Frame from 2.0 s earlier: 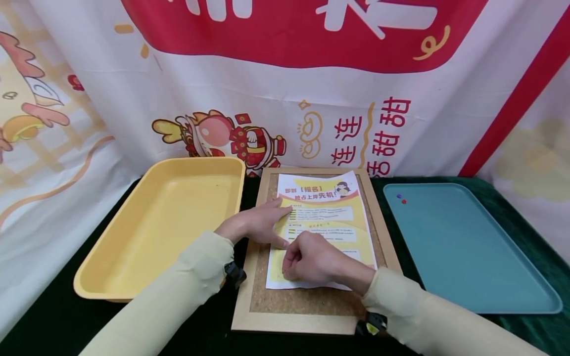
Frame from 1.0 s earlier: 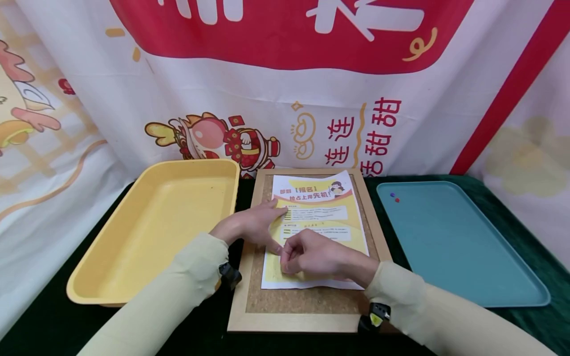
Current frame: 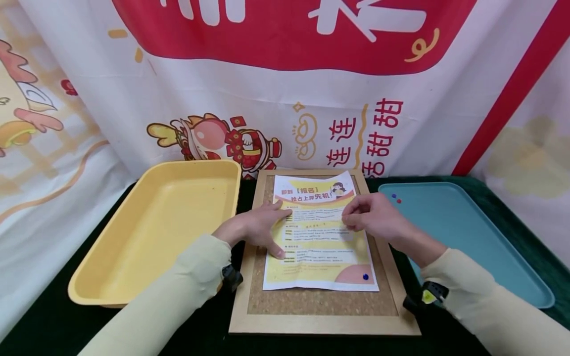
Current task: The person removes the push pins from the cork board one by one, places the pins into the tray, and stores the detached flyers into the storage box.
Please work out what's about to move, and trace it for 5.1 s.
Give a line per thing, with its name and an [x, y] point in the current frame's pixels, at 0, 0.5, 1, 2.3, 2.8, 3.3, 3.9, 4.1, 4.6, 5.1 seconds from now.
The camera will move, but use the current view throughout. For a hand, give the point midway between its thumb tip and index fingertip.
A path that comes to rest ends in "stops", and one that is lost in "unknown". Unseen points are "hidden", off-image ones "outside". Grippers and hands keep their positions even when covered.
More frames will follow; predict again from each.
right hand: [337, 217] [365, 205] [388, 197] [402, 204] [402, 204] [401, 204] [400, 201] [396, 201] [383, 207] [372, 221]

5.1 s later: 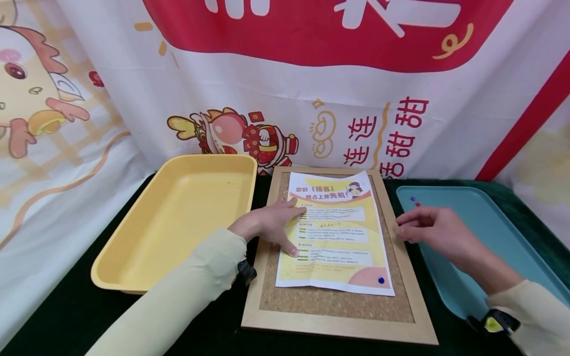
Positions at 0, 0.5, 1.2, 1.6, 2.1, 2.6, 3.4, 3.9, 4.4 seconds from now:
right hand: [390, 224] [378, 247] [374, 273] [375, 278] [375, 280] [376, 278] [383, 242] [415, 212] [429, 211]

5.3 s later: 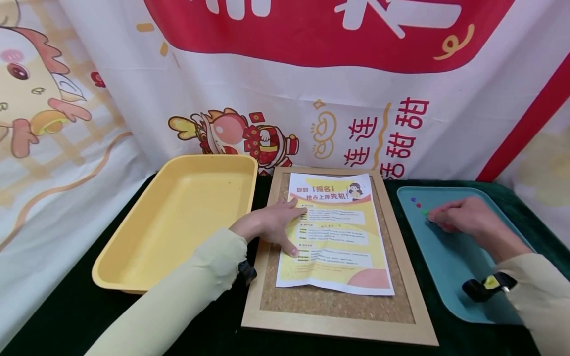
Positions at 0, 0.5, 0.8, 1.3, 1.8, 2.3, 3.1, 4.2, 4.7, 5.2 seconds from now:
yellow and white paper flyer: [332, 230] [332, 230] [332, 230] [332, 230] [336, 225] [336, 197] [302, 183] [227, 190] [206, 209] [202, 218]
right hand: [427, 213] [394, 197] [376, 194] [370, 194] [371, 191] [380, 173] [351, 162] [281, 168] [259, 177] [248, 181]

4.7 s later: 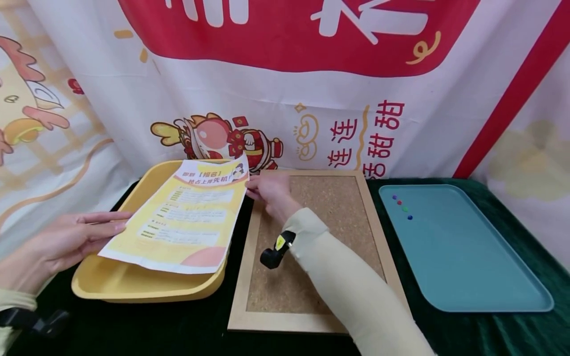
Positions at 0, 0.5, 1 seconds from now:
right hand: [243, 180] [232, 185] unknown

